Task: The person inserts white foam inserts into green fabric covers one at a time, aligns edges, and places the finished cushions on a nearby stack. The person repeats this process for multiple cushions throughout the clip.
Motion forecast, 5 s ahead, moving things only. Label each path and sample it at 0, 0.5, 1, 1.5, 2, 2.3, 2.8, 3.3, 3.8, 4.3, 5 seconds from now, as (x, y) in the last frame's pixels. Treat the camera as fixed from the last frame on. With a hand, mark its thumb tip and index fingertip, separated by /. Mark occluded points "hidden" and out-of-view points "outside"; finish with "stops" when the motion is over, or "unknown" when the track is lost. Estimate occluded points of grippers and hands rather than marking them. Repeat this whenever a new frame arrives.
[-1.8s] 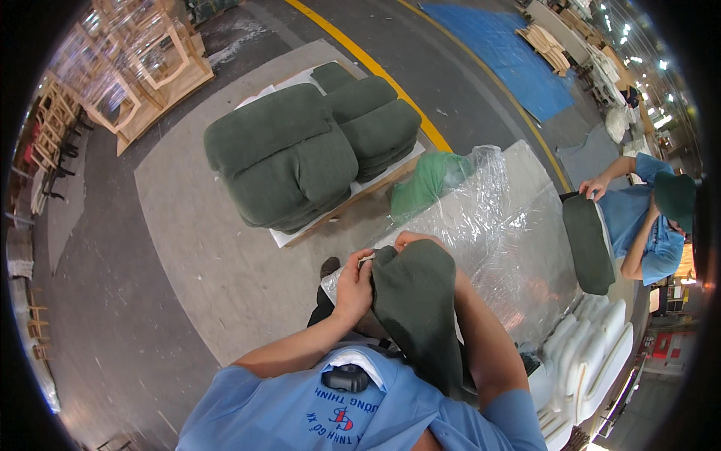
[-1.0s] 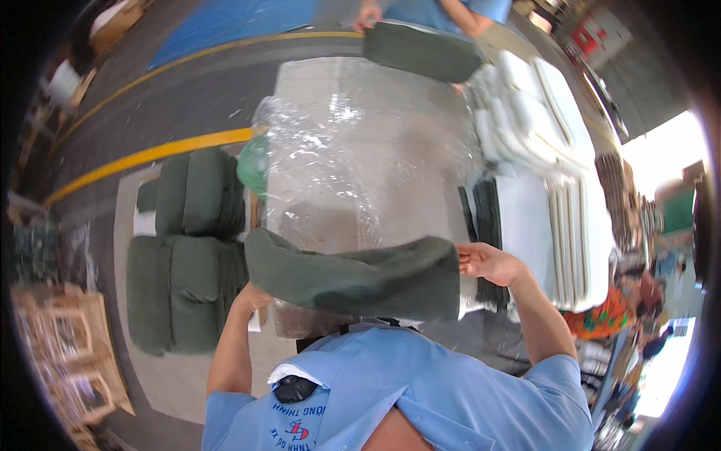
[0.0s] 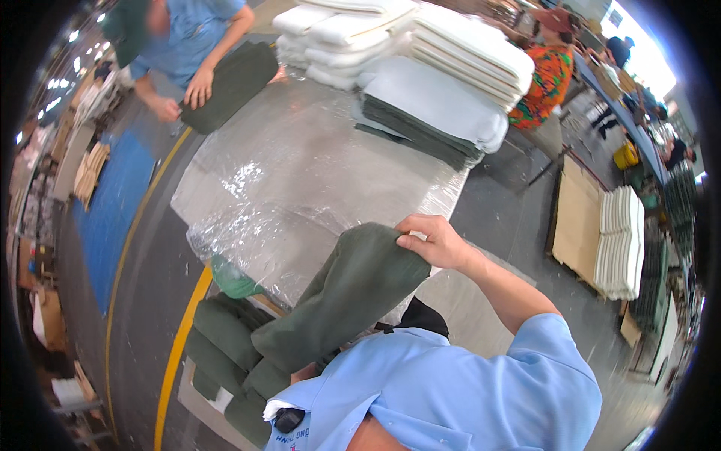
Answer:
green fabric cushion cover with white foam insert: (344, 293) (361, 318) (377, 305) (409, 327) (391, 332) (379, 326) (378, 322) (374, 321) (372, 320) (368, 309) (388, 308)
left hand: (312, 336)/(310, 328) (275, 332)/(274, 324) (378, 311)/(377, 289) (402, 378)/(397, 358) (426, 316)/(441, 296) (428, 310)/(426, 295) (423, 306)/(413, 307) (426, 309)/(424, 299) (421, 315)/(407, 309) (432, 301)/(414, 289) (439, 289)/(450, 279)
right hand: (401, 238)/(402, 234) (442, 299)/(443, 285) (404, 307)/(401, 294) (433, 312)/(411, 312) (428, 310)/(424, 305) (433, 305)/(439, 297) (455, 307)/(465, 290) (425, 321)/(424, 314) (423, 316)/(426, 313) (422, 303)/(413, 307) (435, 296)/(441, 290)

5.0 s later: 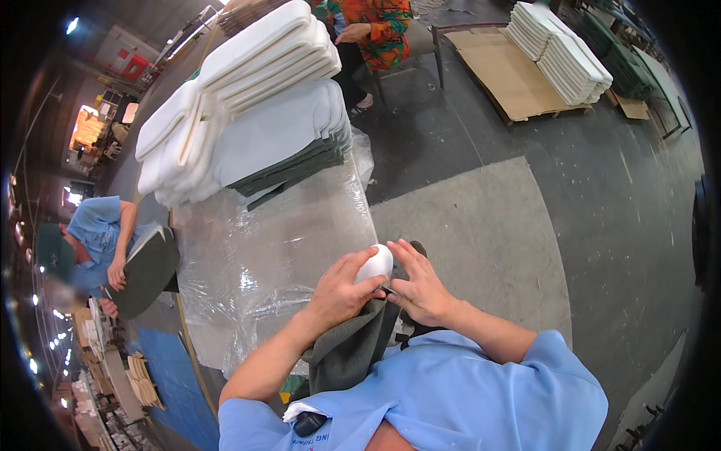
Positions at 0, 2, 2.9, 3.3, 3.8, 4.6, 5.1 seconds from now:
green fabric cushion cover with white foam insert: (351, 344) (391, 329) (388, 320) (351, 333) (331, 325) (351, 325) (366, 330)
left hand: (383, 294)/(384, 279) (404, 256)/(401, 258) (353, 301)/(349, 305) (334, 321)/(333, 329) (288, 371)/(293, 369) (338, 313)/(346, 309) (352, 294)/(356, 300)
right hand: (390, 298)/(393, 287) (408, 256)/(392, 270) (406, 240)/(404, 242) (384, 342)/(341, 343) (355, 311)/(334, 293) (365, 370)/(360, 349) (399, 309)/(397, 311)

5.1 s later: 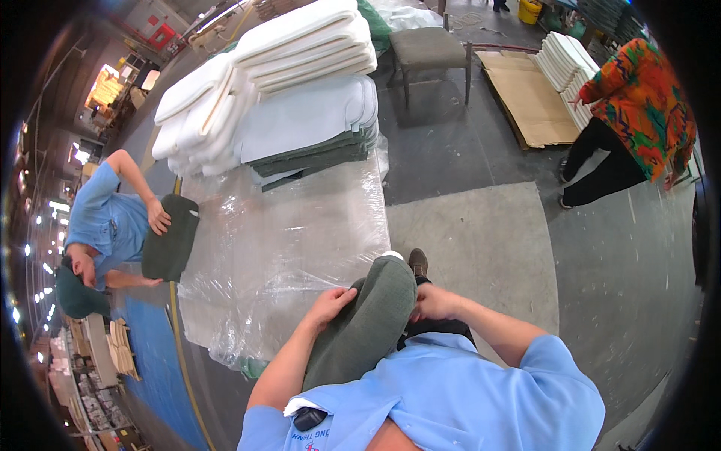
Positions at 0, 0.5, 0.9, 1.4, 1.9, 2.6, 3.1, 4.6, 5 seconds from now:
green fabric cushion cover with white foam insert: (365, 327) (382, 327) (387, 333) (388, 337) (388, 333) (380, 319) (360, 327) (399, 311) (403, 307)
left hand: (355, 289)/(358, 296) (373, 277)/(371, 283) (375, 278)/(371, 282) (389, 291)/(381, 293) (379, 282)/(375, 285) (374, 273)/(369, 275) (356, 293)/(358, 297) (390, 264)/(385, 275) (398, 260)/(391, 266)
right hand: (401, 309)/(399, 312) (387, 257)/(386, 258) (397, 273)/(401, 276) (394, 276)/(395, 286) (391, 270)/(387, 271) (382, 235)/(381, 235) (395, 261)/(384, 271) (433, 239)/(401, 257) (432, 253)/(410, 264)

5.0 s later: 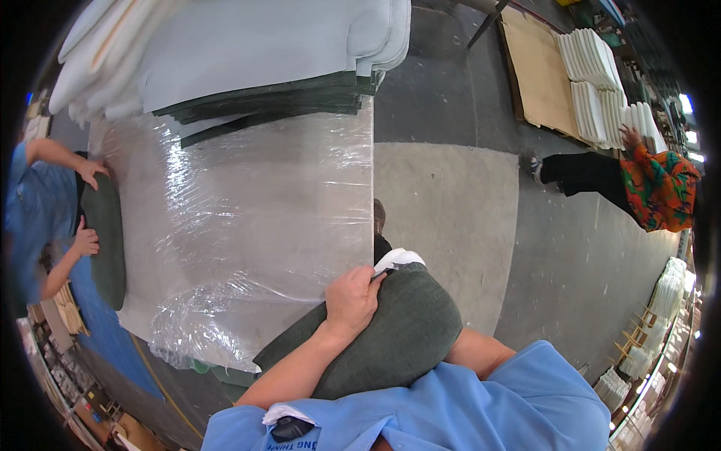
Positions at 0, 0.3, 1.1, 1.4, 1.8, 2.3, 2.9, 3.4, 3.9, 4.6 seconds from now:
green fabric cushion cover with white foam insert: (383, 336) (383, 338) (378, 347) (377, 348) (377, 342) (382, 339) (373, 337) (368, 337) (366, 335) (360, 334)
left hand: (382, 275)/(372, 279) (386, 273)/(376, 275) (393, 293)/(394, 287) (389, 281)/(382, 274) (405, 272)/(393, 275) (407, 258)/(395, 265) (400, 258)/(388, 259) (392, 269)/(381, 268) (396, 269)/(385, 268) (377, 254)/(393, 234)
right hand: (422, 261)/(392, 272) (413, 267)/(390, 274) (406, 267)/(399, 271) (412, 269)/(416, 269) (417, 270)/(418, 272) (406, 266)/(407, 270) (397, 263)/(398, 267) (385, 276)/(379, 282) (423, 310)/(432, 309) (382, 260)/(370, 276)

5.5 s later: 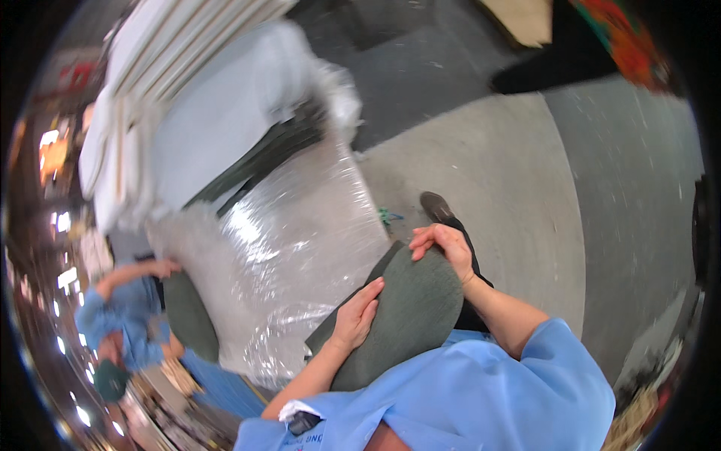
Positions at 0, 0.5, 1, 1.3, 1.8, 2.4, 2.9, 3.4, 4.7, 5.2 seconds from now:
green fabric cushion cover with white foam insert: (394, 318) (380, 321) (322, 323) (302, 358) (377, 337) (381, 331) (393, 333) (393, 333) (446, 325) (445, 330)
left hand: (374, 302)/(381, 283) (354, 388)/(363, 380) (315, 362)/(305, 340) (304, 388)/(275, 360) (372, 369)/(344, 327) (424, 271)/(409, 263) (437, 277)/(423, 270) (431, 277)/(422, 271) (460, 248)/(452, 254) (438, 259)/(436, 262)
right hand: (437, 228)/(416, 245) (425, 235)/(423, 235) (411, 282)/(410, 260) (387, 304)/(386, 282) (410, 273)/(410, 279) (418, 267)/(404, 273) (435, 268)/(420, 270) (437, 266)/(420, 268) (455, 264)/(450, 273) (435, 252)/(437, 257)

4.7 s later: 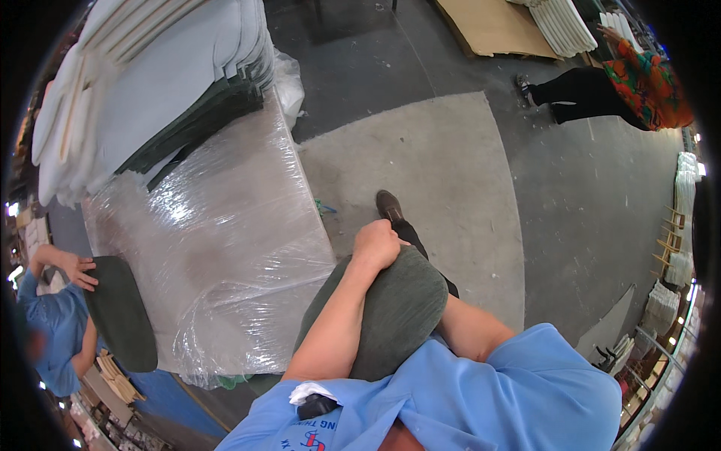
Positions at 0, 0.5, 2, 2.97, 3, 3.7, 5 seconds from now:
green fabric cushion cover with white foam insert: (383, 313) (382, 317) (340, 313) (329, 317) (329, 316) (331, 312) (330, 323)
left hand: (396, 233)/(388, 239) (374, 242)/(371, 245) (320, 317)/(327, 301) (278, 312)/(276, 313) (279, 311)/(277, 313) (289, 344)/(300, 345) (296, 361)/(302, 359)
right hand: (391, 250)/(385, 259) (370, 239)/(371, 244) (377, 220)/(353, 237) (318, 281)/(312, 259) (313, 279)/(309, 257) (266, 246)/(282, 245) (261, 271)/(258, 261)

